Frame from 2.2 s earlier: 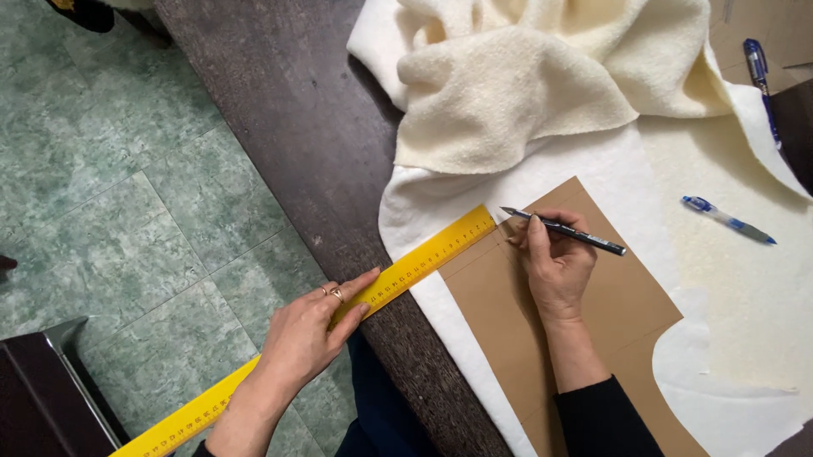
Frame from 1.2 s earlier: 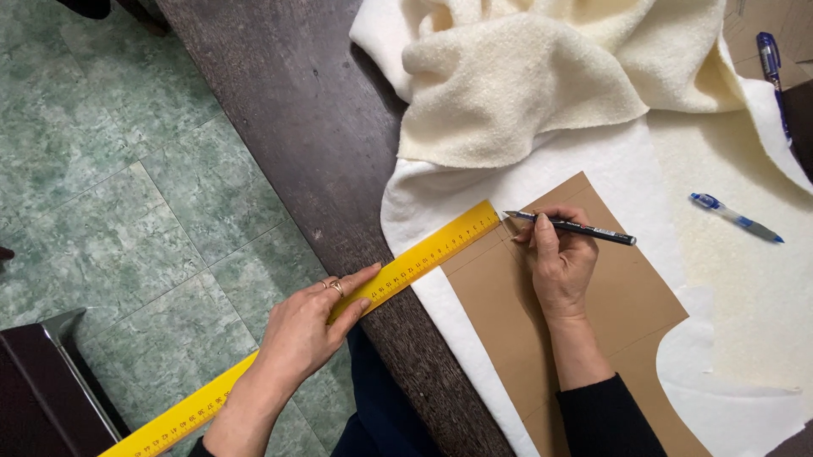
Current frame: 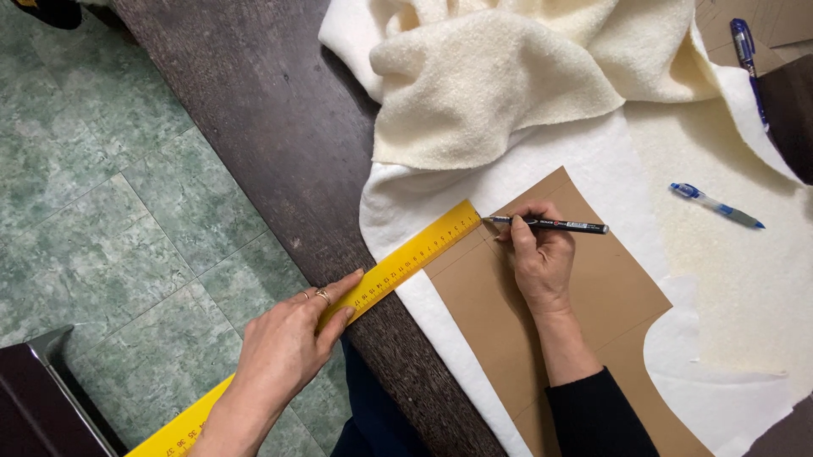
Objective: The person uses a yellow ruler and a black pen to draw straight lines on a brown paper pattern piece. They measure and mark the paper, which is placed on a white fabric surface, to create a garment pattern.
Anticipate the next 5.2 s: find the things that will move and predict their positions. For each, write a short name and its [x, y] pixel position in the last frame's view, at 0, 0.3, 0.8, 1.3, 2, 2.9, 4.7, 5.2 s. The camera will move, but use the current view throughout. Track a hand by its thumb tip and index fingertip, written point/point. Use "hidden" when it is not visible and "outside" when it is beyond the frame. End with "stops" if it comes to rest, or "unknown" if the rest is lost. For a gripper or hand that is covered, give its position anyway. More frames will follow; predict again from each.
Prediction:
yellow ruler: [338, 308] [327, 325] [391, 424] outside outside [347, 349] hidden hidden
black pen: [546, 223] [574, 225] [778, 438] outside outside hidden hidden hidden
dark blue pen: [752, 76] [752, 76] [752, 76] [752, 76] [752, 76] [752, 76] [752, 76] [763, 44]
blue pen cap: [742, 39] [742, 39] [742, 39] [742, 39] [742, 39] [742, 39] [742, 39] [780, 12]
left hand: [347, 313]/[356, 272] [337, 326]/[349, 285] [372, 446]/[379, 402] outside outside [462, 322]/[469, 285] unknown
right hand: [517, 216]/[515, 219] [544, 214]/[539, 216] [745, 401]/[743, 393] outside outside [486, 219]/[490, 220] [778, 95]/[779, 85] [759, 55]/[771, 48]

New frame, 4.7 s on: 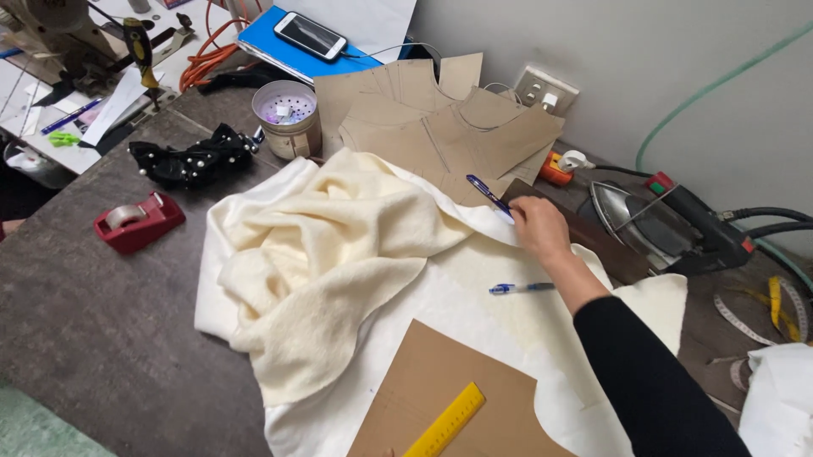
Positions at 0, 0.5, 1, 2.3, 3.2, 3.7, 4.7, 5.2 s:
dark blue pen: [490, 196] [492, 183] [635, 361] [705, 421] outside outside outside outside
blue pen cap: [478, 184] [486, 168] [620, 340] [662, 385] [679, 364] stops
right hand: [513, 214]/[511, 207] [493, 190]/[498, 183] [630, 362]/[617, 360] [684, 412]/[683, 431] outside outside outside outside

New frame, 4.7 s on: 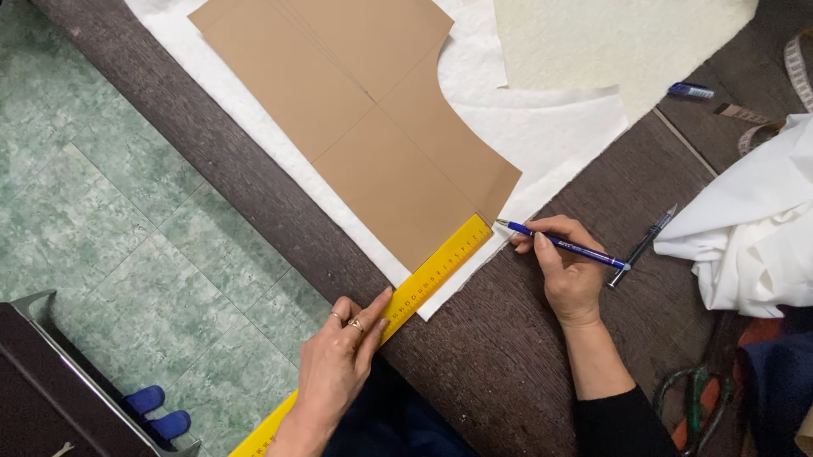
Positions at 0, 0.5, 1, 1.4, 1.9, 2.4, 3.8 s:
yellow ruler: [391, 317] [392, 317] [391, 316] [392, 317] [393, 314] [393, 313] [350, 154]
dark blue pen: [564, 245] [564, 247] [560, 247] [562, 247] [562, 245] [561, 245] [520, 306]
left hand: [381, 324]/[387, 291] [381, 324]/[388, 292] [382, 325]/[387, 292] [383, 325]/[388, 291] [382, 324]/[387, 290] [380, 325]/[385, 291] [491, 244]/[490, 231]
right hand: [536, 234]/[529, 227] [537, 235]/[529, 230] [532, 237]/[525, 235] [534, 235]/[523, 229] [532, 235]/[525, 232] [530, 234]/[521, 234] [482, 302]/[511, 268]

